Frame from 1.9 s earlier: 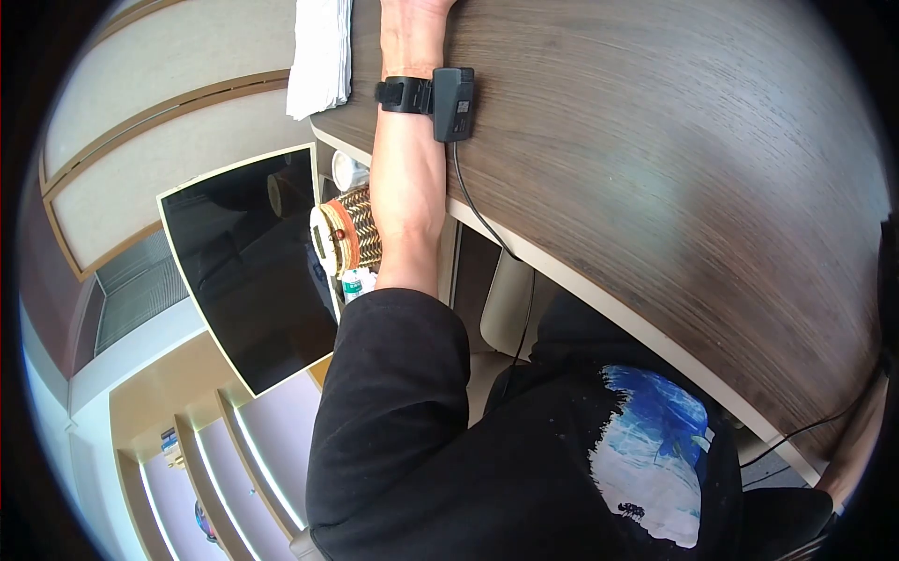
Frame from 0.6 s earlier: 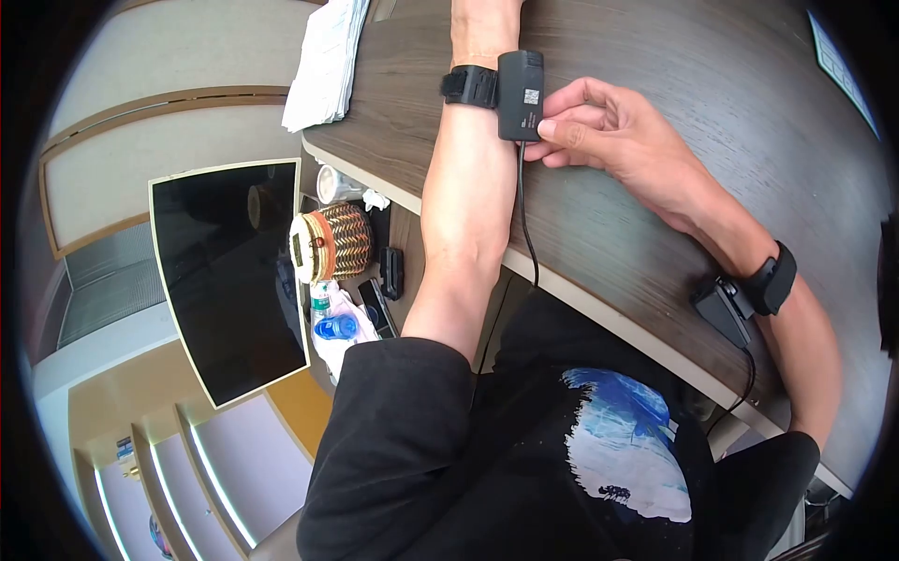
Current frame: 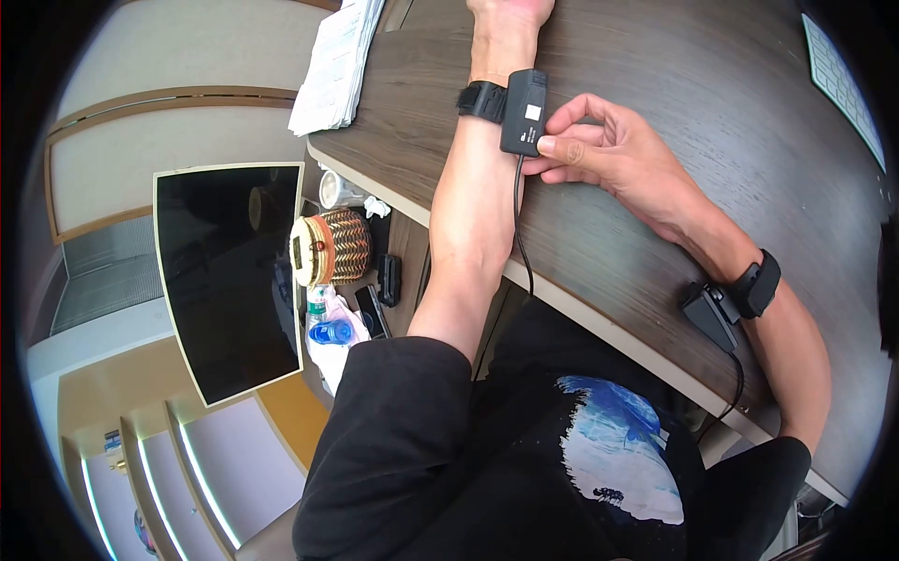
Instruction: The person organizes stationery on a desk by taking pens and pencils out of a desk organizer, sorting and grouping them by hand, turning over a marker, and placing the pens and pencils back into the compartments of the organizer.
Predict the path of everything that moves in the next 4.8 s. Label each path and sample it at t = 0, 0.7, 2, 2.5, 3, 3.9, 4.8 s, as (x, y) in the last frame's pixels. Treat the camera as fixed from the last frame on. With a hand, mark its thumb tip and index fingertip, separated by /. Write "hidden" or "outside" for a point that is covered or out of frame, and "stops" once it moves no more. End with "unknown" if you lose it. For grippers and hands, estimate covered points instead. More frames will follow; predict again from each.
right hand: (544, 141)/(547, 132) (540, 138)/(543, 131) (533, 130)/(538, 126) (530, 129)/(536, 124) unknown

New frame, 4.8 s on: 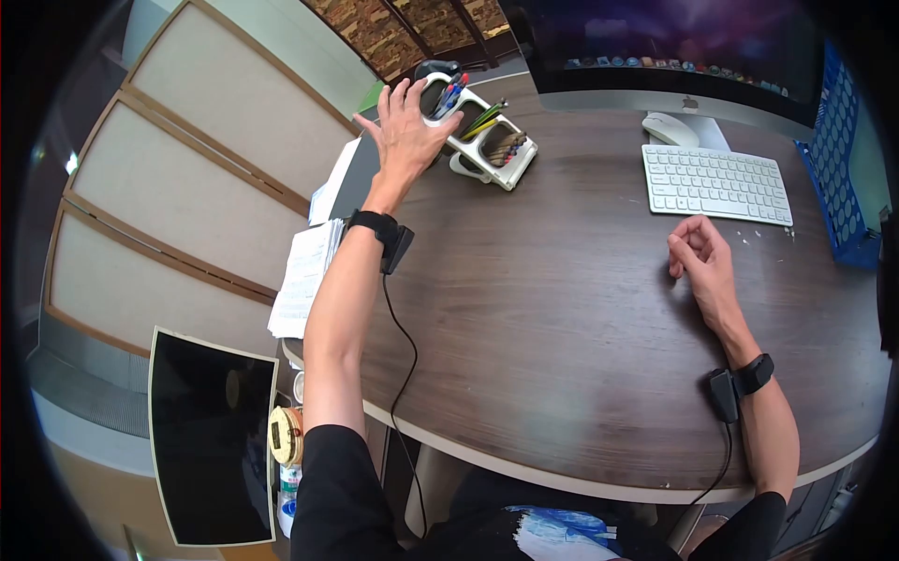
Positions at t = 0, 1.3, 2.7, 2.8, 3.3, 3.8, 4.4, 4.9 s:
bunch of red, blue and black pens: (448, 97) (437, 69) (591, 284) (587, 282) (557, 289) stops
bunch of green and yellow pencils: (483, 121) (483, 121) (483, 121) (483, 121) (483, 121) (483, 121) (496, 100) (560, 195)
black gel pen: hidden hidden hidden hidden (572, 255) (564, 227) stops
left hand: (459, 117)/(424, 82) (441, 43)/(443, 56) (598, 301)/(579, 271) (597, 302)/(576, 264) (576, 266)/(550, 226) (503, 135)/(485, 92) (514, 102)/(502, 99) (567, 201)/(555, 188)
right hand: (670, 239)/(674, 239) (662, 246)/(666, 249) (658, 249)/(661, 251) stops

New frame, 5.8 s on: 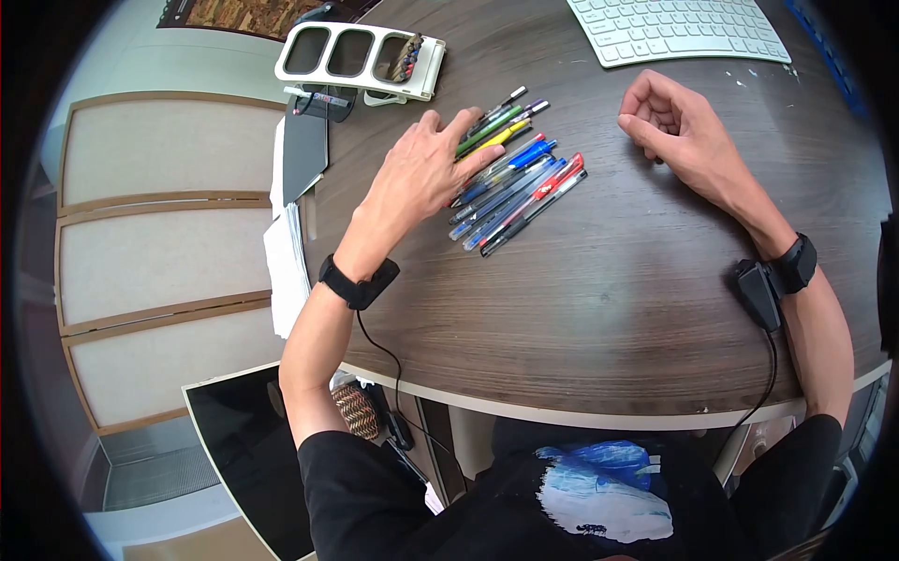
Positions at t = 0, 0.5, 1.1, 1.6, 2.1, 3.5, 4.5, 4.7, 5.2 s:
bunch of green and yellow pencils: (490, 136) (507, 173) stops
bunch of wooden colored pencils: (406, 59) (406, 59) (406, 59) (406, 59) (406, 59) (415, 50) (422, 57) (424, 59) (441, 125)
left hand: (475, 157)/(491, 132) (479, 137)/(464, 115) (427, 59)/(412, 23) (421, 62)/(407, 26) (416, 60)/(413, 25) (421, 52)/(423, 28) (422, 51)/(438, 31) (433, 56)/(453, 37) (442, 75)/(460, 57)

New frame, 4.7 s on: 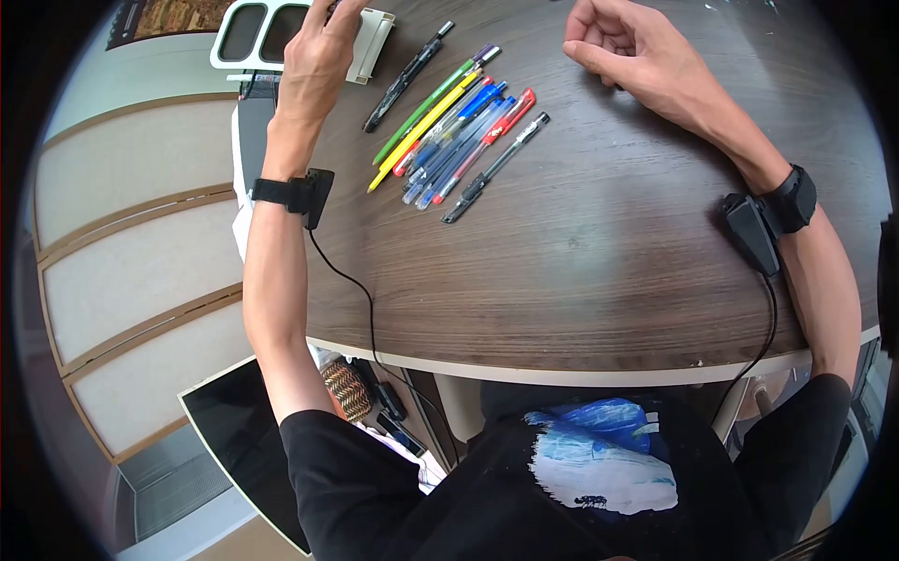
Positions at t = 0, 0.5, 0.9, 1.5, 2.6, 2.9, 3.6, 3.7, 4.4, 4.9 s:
bunch of wooden colored pencils: (346, 17) (370, 80) (396, 83) (434, 90) (455, 107) stops
left hand: (357, 12)/outside (365, 28)/(384, 7) (433, 66)/(449, 46) (460, 68)/(441, 23) (477, 205)/(432, 59) (471, 203)/(441, 63) (478, 248)/(455, 84) (465, 249)/(442, 85) (467, 252)/(446, 104) (469, 271)/(449, 130)
right hand: (568, 49)/(579, 49) (566, 50)/(577, 49) (567, 52)/(577, 51) (567, 53)/(578, 50) (575, 42)/(578, 38) (568, 34)/(575, 27) (566, 20)/(574, 16) (563, 22)/(570, 17) (534, 17)/(547, 13) (540, 23)/(550, 20)

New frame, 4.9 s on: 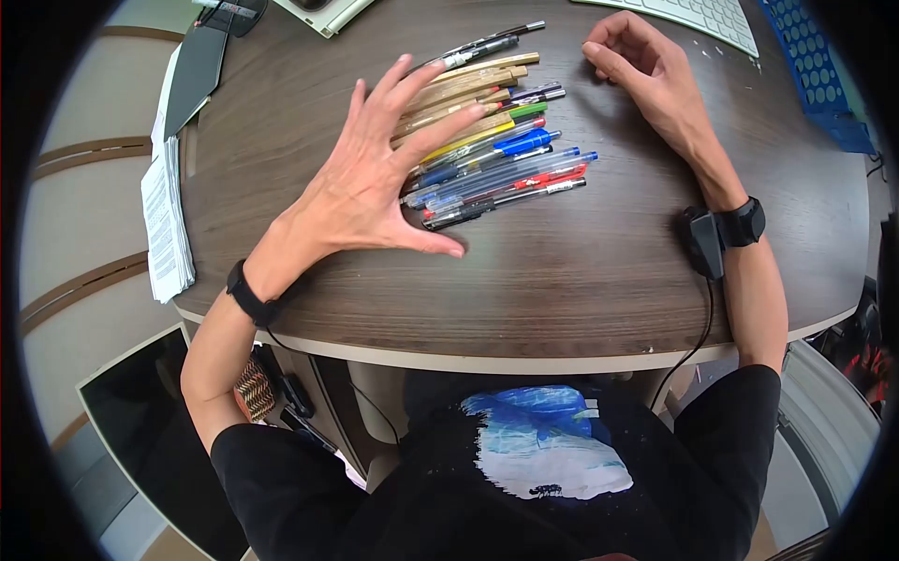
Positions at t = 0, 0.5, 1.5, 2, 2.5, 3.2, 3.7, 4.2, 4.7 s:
left hand: (456, 257)/(485, 117) (430, 143)/(463, 92) (400, 408)/(400, 400) (400, 414)/(401, 403) (406, 427)/(407, 414) (401, 442)/(404, 424) (394, 444)/(398, 423) (395, 438)/(399, 415) (373, 354)/(375, 340)

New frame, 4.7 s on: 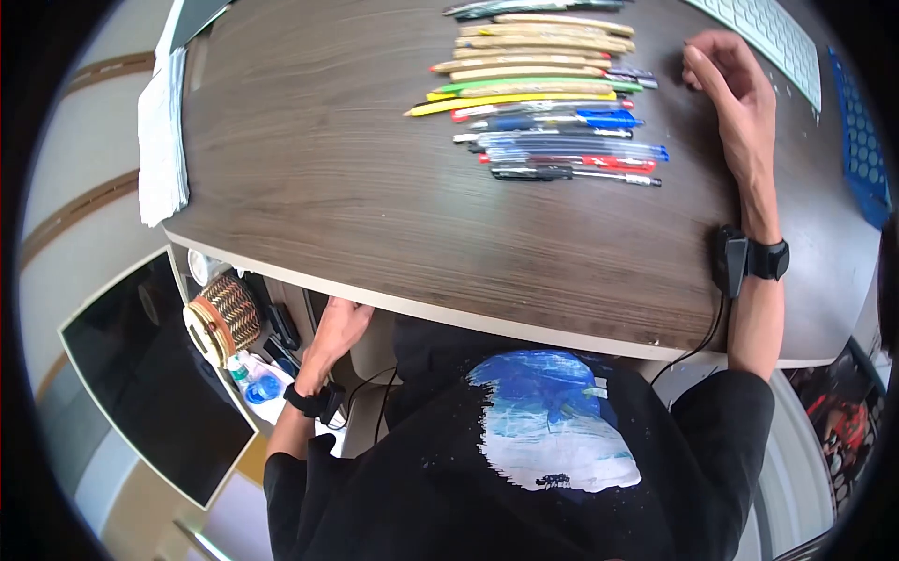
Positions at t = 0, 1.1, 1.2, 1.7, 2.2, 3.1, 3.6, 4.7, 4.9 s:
bunch of red, blue and black pens: (559, 144) (583, 126) (580, 132) (569, 93) (532, 58) (551, 116) (585, 134) stops
bunch of green and yellow pencils: (523, 93) (534, 78) (533, 83) (521, 48) (495, 23) (502, 58) (517, 55) stops
bunch of wooden colored pencils: (534, 49) (555, 46) (550, 51) (536, 23) (524, 2) (545, 29) (562, 22) stops
black marker with silver end: (527, 7) outside (526, 1) outside (602, 49) (542, 97) outside outside outside
left hand: (373, 296)/(377, 281) (428, 190)/(409, 154) (427, 186)/(408, 151) (409, 184)/(404, 157) (402, 178)/(386, 149) (399, 169)/(386, 145) (406, 172)/(391, 141) (404, 183)/(393, 157) (400, 182)/(391, 156)
right hand: (685, 58)/(684, 47) (604, 154)/outside (614, 175)/(552, 3) (596, 101)/outside (565, 24)/outside (553, 102)/outside (567, 71)/outside outside outside

